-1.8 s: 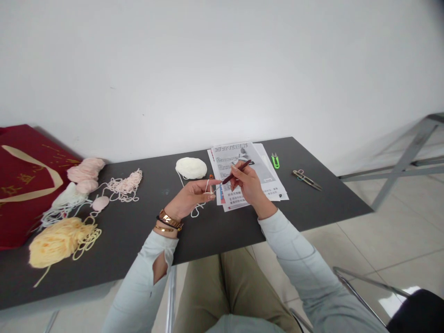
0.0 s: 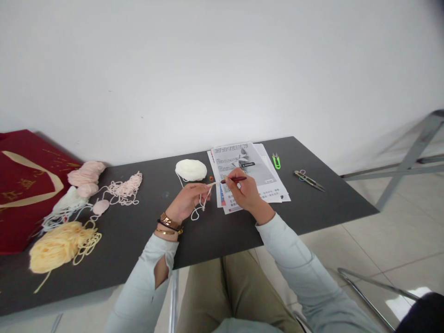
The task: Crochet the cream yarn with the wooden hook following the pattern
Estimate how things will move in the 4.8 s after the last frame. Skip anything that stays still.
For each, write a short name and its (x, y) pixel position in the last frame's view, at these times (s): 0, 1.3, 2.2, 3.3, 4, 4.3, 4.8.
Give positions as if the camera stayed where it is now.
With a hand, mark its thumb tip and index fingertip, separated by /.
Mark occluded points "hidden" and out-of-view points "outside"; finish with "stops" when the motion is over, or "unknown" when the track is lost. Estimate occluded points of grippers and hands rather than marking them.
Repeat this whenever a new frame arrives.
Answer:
wooden crochet hook: (230, 180) (224, 193) (212, 194) (218, 193) (227, 183) (229, 183) (225, 186)
cream yarn strand with stitches: (208, 188) (207, 184) (201, 180) (199, 179) stops
left hand: (212, 186)/(211, 196) (215, 188)/(209, 166) (210, 183)/(205, 173) (207, 182)/(196, 161) (205, 180)/(188, 160) (203, 179)/(185, 160) (202, 178)/(193, 163)
right hand: (228, 179)/(228, 183) (217, 191)/(217, 195) (210, 205)/(207, 204) (211, 195)/(206, 190) (218, 184)/(220, 181) (220, 184)/(221, 180) (218, 188)/(215, 184)

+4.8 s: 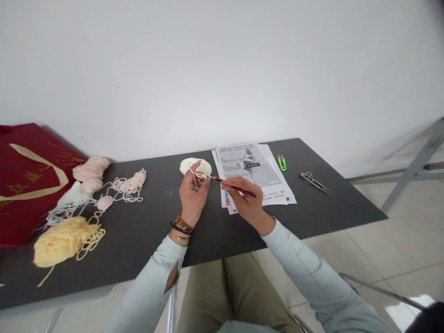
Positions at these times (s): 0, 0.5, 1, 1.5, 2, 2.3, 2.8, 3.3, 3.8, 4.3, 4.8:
wooden crochet hook: (233, 187) (226, 190) (224, 191) (227, 191) (229, 177) (231, 176) (233, 176) (234, 178) (235, 178) (234, 176) (231, 176)
left hand: (210, 178)/(200, 162) (208, 177)/(202, 163) (207, 176)/(201, 162) (208, 177)/(195, 160) (207, 177)/(191, 159) (208, 177)/(195, 159) (207, 181)/(200, 159) (202, 185)/(207, 164) (202, 187)/(206, 164) (211, 185)/(202, 159) (217, 183)/(209, 162)
right hand: (226, 188)/(223, 185) (226, 193)/(218, 192) (225, 197)/(214, 191) (222, 193)/(216, 185) (231, 173)/(226, 173) (233, 173)/(228, 172) (235, 173)/(231, 172) (234, 177)/(230, 176) (236, 177)/(232, 176) (238, 171)/(234, 174) (232, 172)/(229, 174)

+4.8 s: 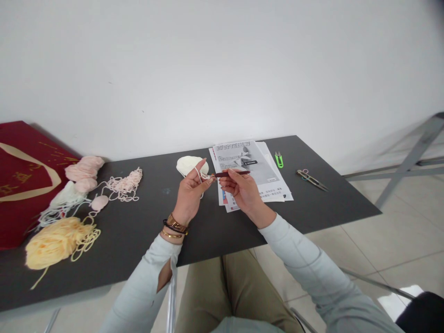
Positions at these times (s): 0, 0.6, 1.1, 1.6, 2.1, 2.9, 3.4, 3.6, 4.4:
right hand: (229, 170)/(225, 171) (226, 173)/(223, 172) (227, 174)/(224, 172) (229, 170)/(225, 172) (227, 171)/(225, 173) (229, 171)/(227, 171) (229, 170)/(227, 174) (226, 172)/(225, 173) (221, 180)/(220, 176)

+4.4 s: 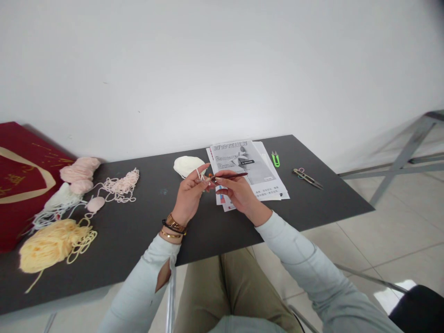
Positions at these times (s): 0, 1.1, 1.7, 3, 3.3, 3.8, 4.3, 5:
left hand: (211, 180)/(209, 165) (211, 181)/(208, 164) (209, 181)/(201, 159) (213, 184)/(206, 160) (209, 182)/(204, 159) (208, 181)/(206, 159) (205, 176)/(206, 154) (200, 181)/(206, 154)
right hand: (218, 180)/(217, 175) (215, 186)/(218, 180) (216, 185)/(219, 179) (216, 186)/(219, 181) (220, 179)/(217, 179) (222, 174)/(222, 175) (228, 170)/(227, 171) (227, 172)/(226, 174)

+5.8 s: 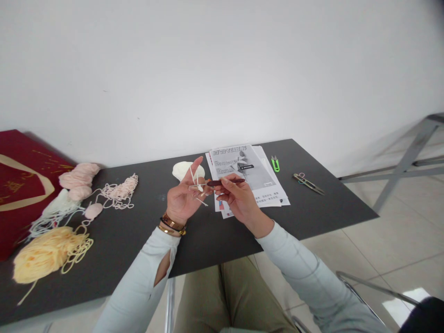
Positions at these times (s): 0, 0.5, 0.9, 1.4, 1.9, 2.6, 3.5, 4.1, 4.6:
cream yarn strand with stitches: (200, 188) (201, 187) (204, 182) (205, 182) (206, 182) (207, 180) (206, 182) (203, 182) (203, 183)
left hand: (196, 188)/(202, 158) (200, 188)/(204, 160) (210, 184)/(203, 162) (213, 184)/(202, 160) (210, 182)/(204, 164) (211, 182)/(202, 162) (215, 185)/(191, 157) (209, 185)/(184, 160) (211, 188)/(189, 154)
right hand: (224, 180)/(224, 182) (224, 179)/(225, 181) (226, 177)/(227, 178) (227, 176)/(228, 178) (228, 174)/(229, 177) (228, 176)/(229, 177) (228, 175)/(227, 178) (216, 197)/(209, 193) (226, 177)/(222, 177)

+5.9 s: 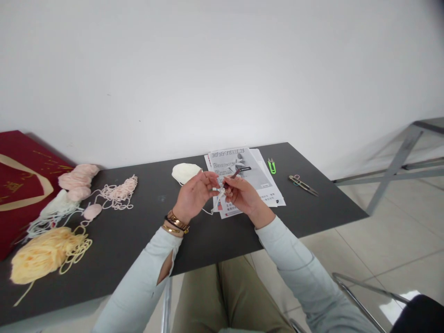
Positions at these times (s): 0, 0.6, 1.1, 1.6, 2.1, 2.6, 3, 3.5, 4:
wooden crochet hook: (230, 179) (230, 180) (228, 184) (228, 184) (230, 180) (232, 180) (233, 178) (233, 178) (230, 193)
cream yarn strand with stitches: (219, 191) (214, 194) (216, 201) (221, 200) (222, 194) (223, 187) (221, 181) (221, 183) (221, 203)
left hand: (202, 169)/(216, 177) (192, 171)/(202, 176) (198, 176)/(204, 183) (184, 168)/(200, 156) (214, 183)/(217, 201) (227, 195)/(235, 179) (224, 190)/(223, 170) (224, 191)/(224, 173) (212, 197)/(198, 205)
right hand: (225, 178)/(225, 182) (223, 180)/(223, 185) (222, 186)/(222, 191) (222, 184)/(223, 187) (224, 183)/(224, 186) (226, 178)/(226, 182) (227, 176)/(226, 181) (229, 174)/(226, 178) (224, 192)/(225, 198)

